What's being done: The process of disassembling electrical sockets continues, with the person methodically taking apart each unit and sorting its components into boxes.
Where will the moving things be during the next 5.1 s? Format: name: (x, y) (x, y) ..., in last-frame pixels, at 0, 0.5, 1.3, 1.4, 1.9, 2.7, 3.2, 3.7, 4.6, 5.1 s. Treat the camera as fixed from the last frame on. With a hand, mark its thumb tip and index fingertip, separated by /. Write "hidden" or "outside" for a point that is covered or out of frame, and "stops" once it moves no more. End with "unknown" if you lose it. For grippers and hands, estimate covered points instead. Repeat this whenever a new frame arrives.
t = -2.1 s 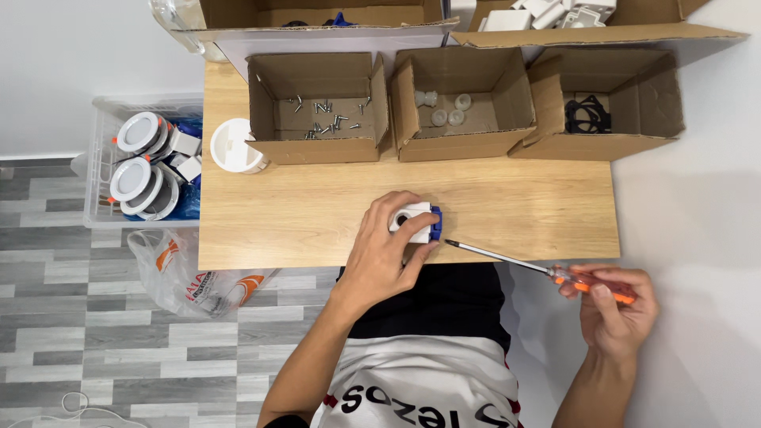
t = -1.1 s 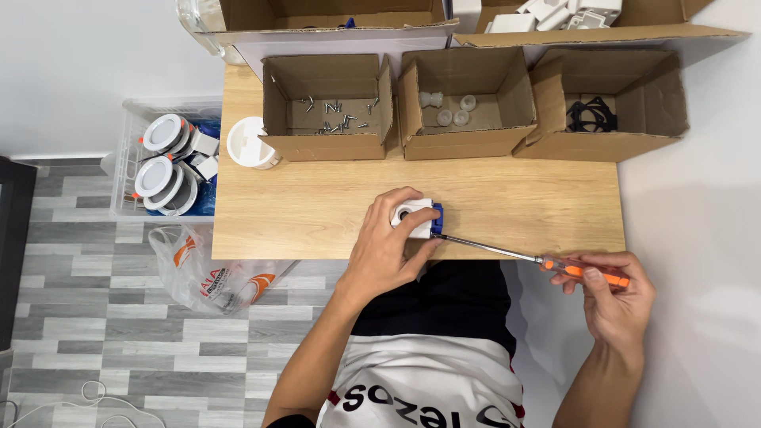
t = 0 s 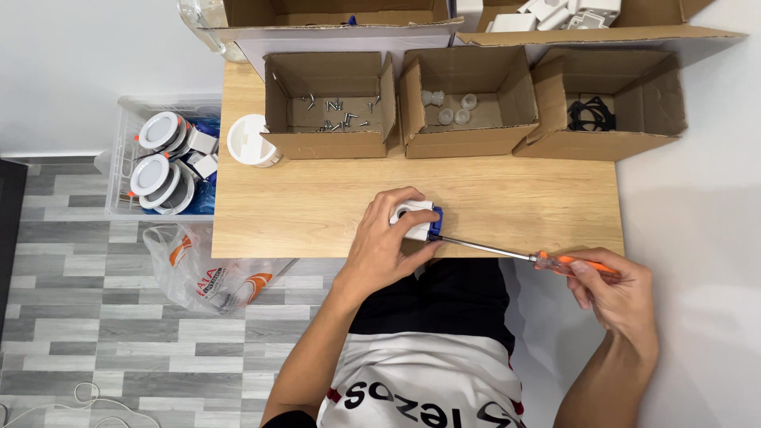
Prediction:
right hand: (575, 260)/(562, 261) (566, 274)/(582, 267) (567, 271)/(581, 269) (558, 276)/(579, 244) (573, 270)/(574, 259) (571, 276)/(577, 273) (580, 256)/(570, 250) (564, 282)/(574, 233) (583, 263)/(565, 261) (585, 271)/(581, 243)

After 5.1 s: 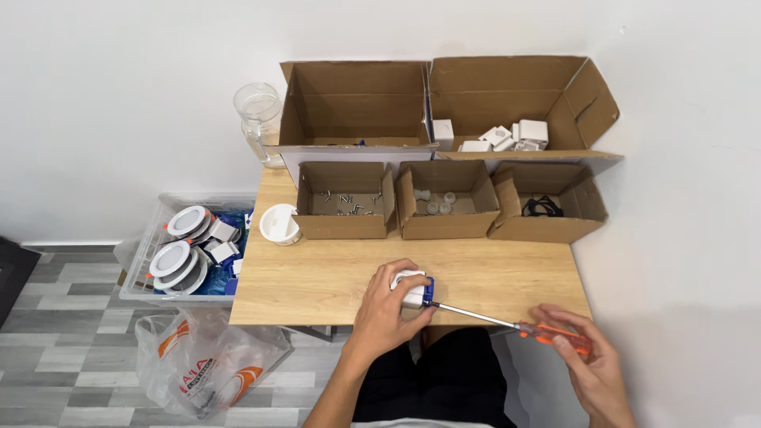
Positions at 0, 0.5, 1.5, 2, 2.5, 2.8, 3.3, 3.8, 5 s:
orange-handled screwdriver: (522, 328) (523, 326) (533, 328) (531, 322) (539, 311) (540, 309) (544, 306) (528, 313) (513, 309)
left hand: (433, 307)/(428, 282) (425, 302)/(429, 283) (422, 301)/(421, 280) (420, 290)/(428, 287) (357, 197)/(361, 197) (405, 264)/(402, 245) (426, 302)/(420, 266) (428, 302)/(421, 276) (428, 303)/(423, 279)
right hand: (557, 339)/(550, 315) (553, 351)/(560, 332) (565, 350)/(568, 341) (562, 342)/(568, 331) (570, 338)/(578, 327) (574, 332)/(580, 319) (592, 315)/(588, 310) (573, 316)/(568, 313) (538, 330)/(549, 321)

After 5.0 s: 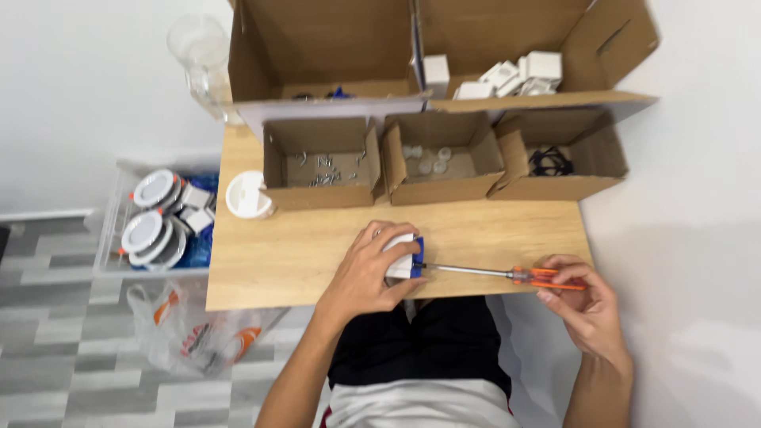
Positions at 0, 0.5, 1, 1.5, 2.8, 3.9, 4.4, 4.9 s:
orange-handled screwdriver: (516, 275) (517, 274) (514, 278) (516, 276) (517, 283) (517, 289) (517, 283) (524, 289)
right hand: (542, 296)/(556, 287) (548, 287)/(546, 278) (552, 278)/(536, 282) (555, 278)/(544, 260) (557, 289)/(543, 273) (556, 292)/(539, 279) (539, 304)/(544, 268) (561, 304)/(562, 292)

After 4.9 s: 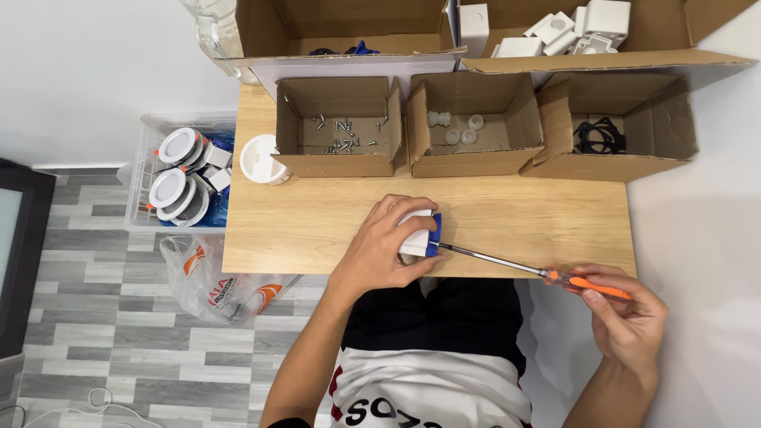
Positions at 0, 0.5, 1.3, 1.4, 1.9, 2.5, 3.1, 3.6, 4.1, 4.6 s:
orange-handled screwdriver: (549, 275) (553, 274) (560, 267) (564, 265) (567, 258) (563, 280) (551, 279) stops
white and blue socket: (419, 233) (421, 231) (424, 239) (424, 239) (418, 230) (422, 242) (426, 249) stops
small metal screw: (434, 244) (452, 250) hidden hidden hidden hidden hidden hidden hidden hidden
left hand: (442, 255)/(433, 231) (445, 252)/(453, 243) (375, 118)/(388, 115) (383, 132)/(393, 123) (432, 261)/(431, 207) (442, 260)/(441, 244) (437, 262)/(446, 252) stops
right hand: (589, 294)/(592, 282) (593, 294)/(595, 285) (597, 291)/(596, 277) (601, 290)/(601, 277) (612, 282)/(620, 274) (619, 293)/(610, 288) (602, 288)/(596, 284) (584, 295)/(578, 287) (566, 317)/(583, 280) (575, 306)/(580, 312)

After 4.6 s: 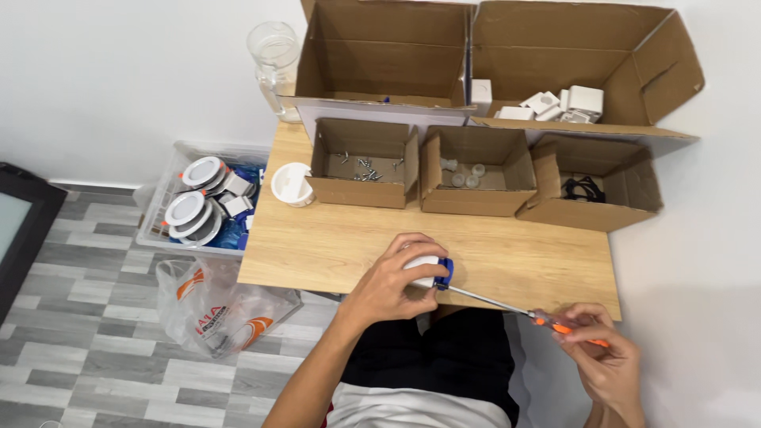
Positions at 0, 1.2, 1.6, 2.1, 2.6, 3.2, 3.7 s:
left hand: (433, 284)/(447, 275) (431, 284)/(439, 276) (434, 283)/(438, 275) (427, 281)/(434, 275) stops
right hand: (561, 340)/(565, 344) (566, 335)/(570, 339) (576, 317)/(568, 309) (569, 328)/(577, 296) (571, 328)/(597, 310) (572, 324)/(588, 314) (572, 311)/(572, 303)

